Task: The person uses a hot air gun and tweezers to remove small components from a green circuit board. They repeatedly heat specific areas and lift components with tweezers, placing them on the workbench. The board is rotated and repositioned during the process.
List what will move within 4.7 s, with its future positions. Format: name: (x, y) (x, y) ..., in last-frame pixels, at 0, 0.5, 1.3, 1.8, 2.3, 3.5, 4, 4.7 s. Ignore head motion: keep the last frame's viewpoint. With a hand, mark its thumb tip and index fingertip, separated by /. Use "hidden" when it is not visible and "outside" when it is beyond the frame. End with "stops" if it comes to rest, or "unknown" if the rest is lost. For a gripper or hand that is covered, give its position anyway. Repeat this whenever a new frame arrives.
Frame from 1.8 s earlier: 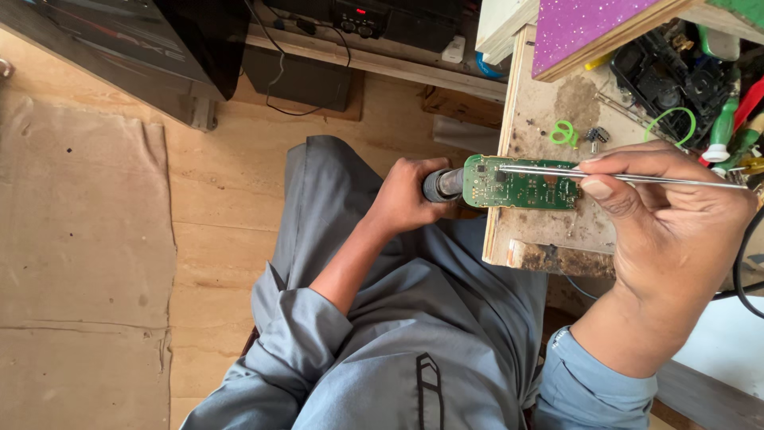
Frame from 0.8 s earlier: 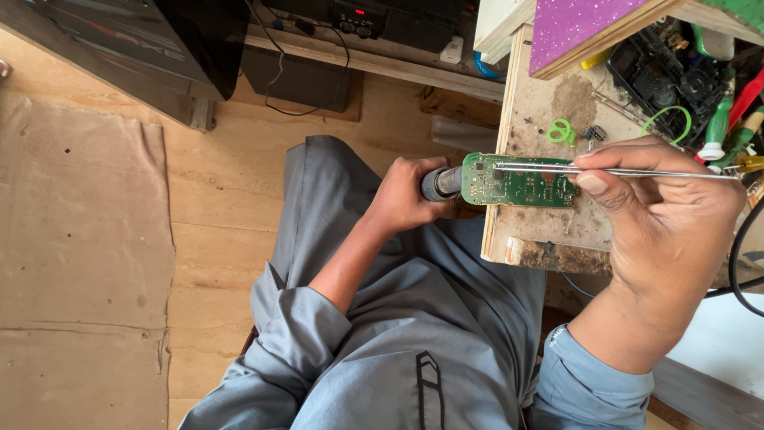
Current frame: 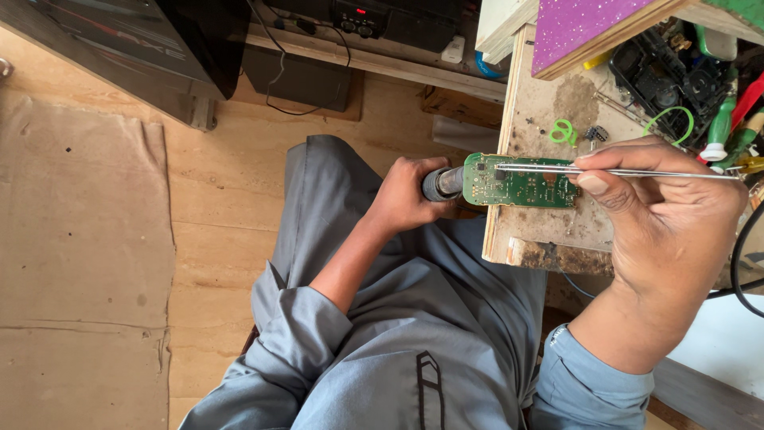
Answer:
long metal tweezers: (618, 172) (619, 173) (619, 171) (618, 170) (616, 169) (618, 171) (631, 170) (679, 167)
tiny silver component: (499, 166) (499, 166) (499, 166) (499, 166) (499, 166) (498, 164) (505, 161) (564, 148)
right hand: (576, 169)/(594, 153) (576, 169)/(594, 154) (578, 167)/(596, 152) (576, 168)/(592, 152) (575, 167)/(593, 151) (575, 170)/(593, 151) (587, 168)/(606, 161) (642, 163)/(660, 157)

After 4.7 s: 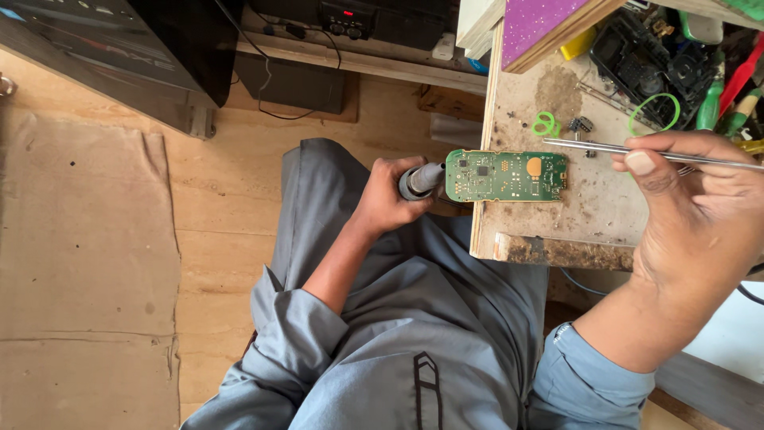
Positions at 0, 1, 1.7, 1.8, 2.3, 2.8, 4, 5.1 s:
long metal tweezers: (663, 155) (635, 202) (617, 189) (613, 184) (600, 175) (597, 166) (591, 170) (585, 167)
right hand: (624, 153)/(644, 145) (616, 203)/(624, 196) (592, 188)/(613, 182) (585, 183)/(610, 177) (561, 176)/(590, 163) (556, 169)/(585, 157) (550, 170)/(580, 154) (546, 166)/(569, 156)

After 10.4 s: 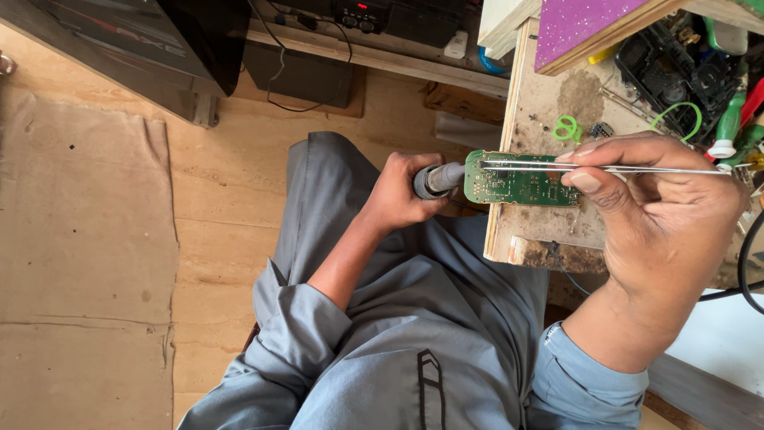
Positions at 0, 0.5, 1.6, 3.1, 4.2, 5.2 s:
long metal tweezers: (606, 168) (618, 169) (706, 145) (652, 221) (622, 187) (657, 201)
small black square chip: (483, 164) (488, 163) (581, 125) stops
left hand: (447, 197)/(448, 182) (448, 196)/(448, 180) (439, 199)/(434, 193) (449, 203)/(437, 194) (447, 204)/(443, 191) (448, 207)/(447, 187)
right hand: (572, 166)/(588, 159) (582, 166)/(601, 160) (679, 141)/(702, 141) (614, 217)/(635, 215) (585, 179)/(604, 175) (645, 202)/(665, 197)

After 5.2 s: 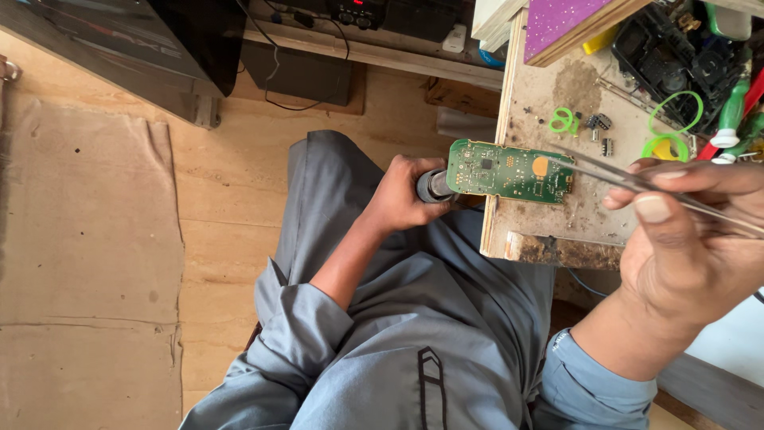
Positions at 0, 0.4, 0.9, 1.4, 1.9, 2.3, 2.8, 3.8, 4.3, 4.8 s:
long metal tweezers: (663, 193) (617, 195) (614, 193) (608, 187) (604, 184) (605, 184) (613, 183) (625, 194) (603, 191) (596, 187)
right hand: (650, 194)/(671, 189) (595, 196)/(619, 188) (589, 190)/(611, 184) (579, 189)/(603, 174) (577, 187)/(602, 170) (577, 191)/(601, 170) (586, 185)/(610, 167) (608, 205)/(629, 194) (587, 193)/(602, 181) (578, 188)/(594, 175)

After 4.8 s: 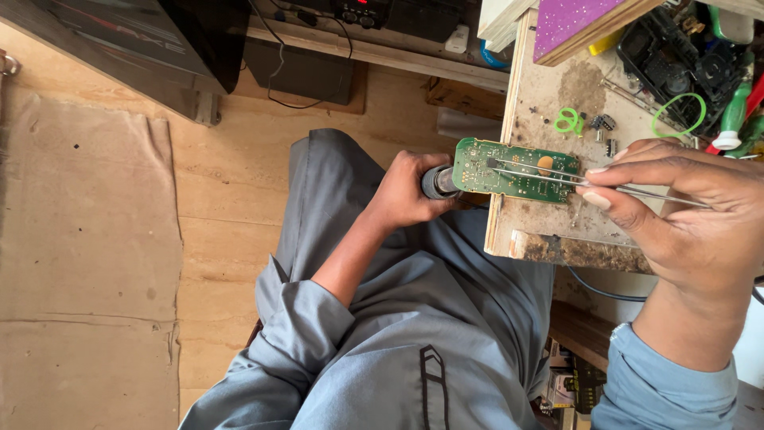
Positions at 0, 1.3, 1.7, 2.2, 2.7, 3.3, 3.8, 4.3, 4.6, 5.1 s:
gray hot air gun: (439, 183) (439, 183) (438, 184) (438, 181) (437, 181) (430, 185) (417, 192) (418, 193) (418, 193) (391, 191)
long metal tweezers: (603, 186) (600, 180) (599, 180) (599, 178) (600, 179) (681, 191) (696, 202) (679, 201) (693, 209) (664, 243)
larger black square chip: (492, 162) (492, 162) (492, 162) (492, 162) (492, 162) (570, 153) (589, 149) stops
left hand: (458, 203)/(453, 178) (458, 204)/(455, 178) (459, 205)/(459, 176) (458, 203)/(453, 178) (459, 204)/(454, 179) (446, 198)/(440, 189) (439, 201)/(430, 194) (442, 201)/(427, 196) (442, 201)/(424, 196) (427, 188)/(411, 190)
right hand: (585, 187)/(601, 174) (588, 186)/(603, 175) (588, 186)/(603, 175) (589, 185)/(602, 174) (588, 184)/(604, 173) (680, 204)/(696, 201) (671, 203)/(693, 203) (660, 201)/(680, 198) (677, 209)/(697, 206) (646, 243)/(674, 244)

